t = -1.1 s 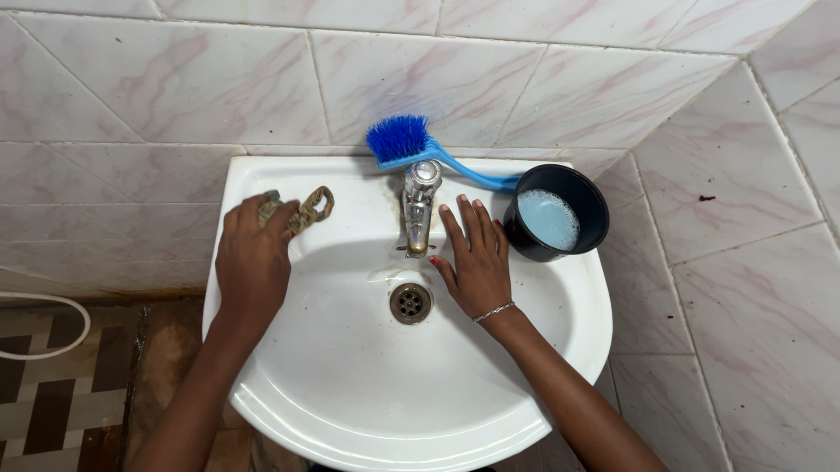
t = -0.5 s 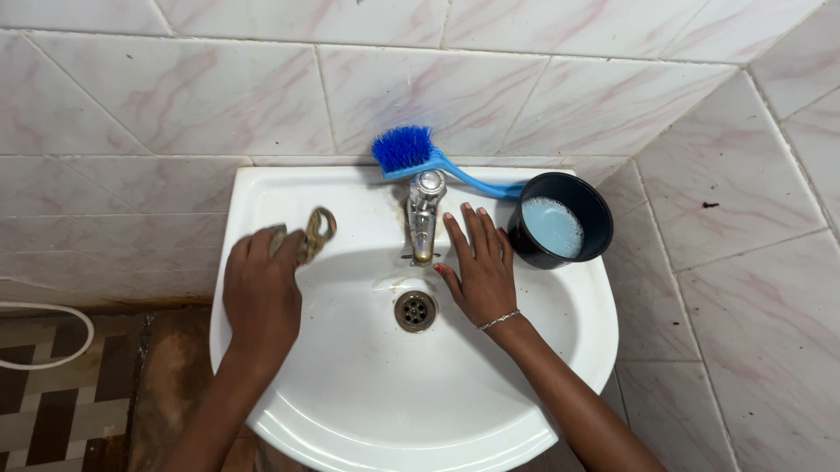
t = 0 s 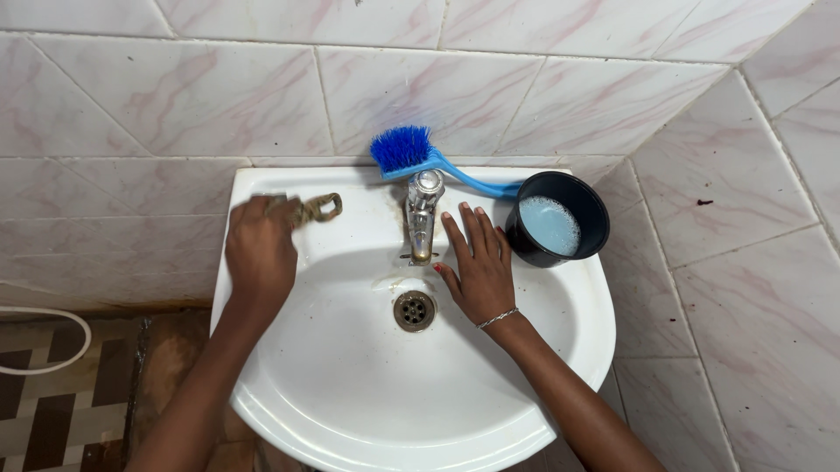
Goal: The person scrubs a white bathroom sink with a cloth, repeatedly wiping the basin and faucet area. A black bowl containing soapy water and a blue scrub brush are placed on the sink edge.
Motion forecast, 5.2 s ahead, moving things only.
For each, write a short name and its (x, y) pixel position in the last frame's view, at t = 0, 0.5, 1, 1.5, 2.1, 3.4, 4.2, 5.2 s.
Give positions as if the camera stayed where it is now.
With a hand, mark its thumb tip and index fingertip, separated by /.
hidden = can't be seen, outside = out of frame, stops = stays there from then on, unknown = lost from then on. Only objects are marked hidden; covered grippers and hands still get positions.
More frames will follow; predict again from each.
brownish-green cleaning cloth: (304, 211) (307, 208) (299, 218) (348, 205) (377, 209) (296, 239) (345, 231) (355, 198)
left hand: (281, 224)/(292, 198) (282, 219)/(292, 191) (283, 232)/(287, 192) (319, 219)/(328, 188) (367, 237)/(383, 207) (279, 258)/(289, 229) (325, 256)/(342, 230) (321, 212)/(347, 183)

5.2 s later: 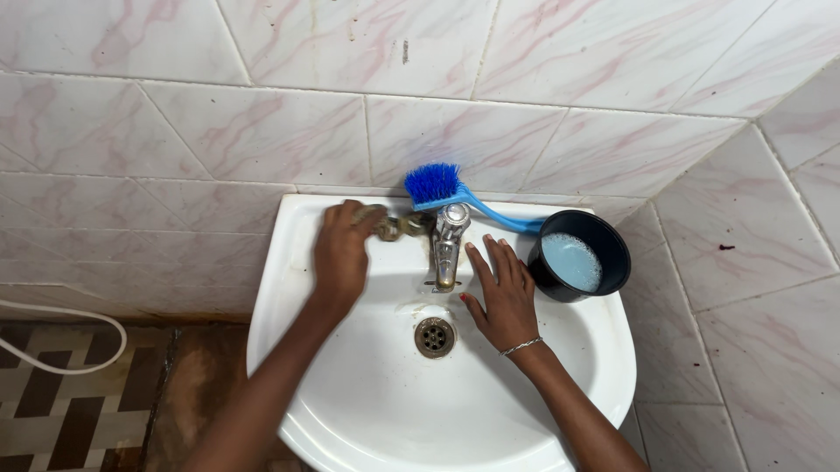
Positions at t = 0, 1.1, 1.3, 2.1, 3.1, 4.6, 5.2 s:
brownish-green cleaning cloth: (390, 226) (348, 248) (365, 266) (409, 228) (340, 227) (412, 231) (339, 227)
left hand: (358, 236)/(383, 211) (322, 258)/(345, 236) (334, 292)/(359, 264) (384, 237)/(407, 216) (314, 233)/(332, 210) (398, 238)/(414, 214) (306, 239)/(328, 219)

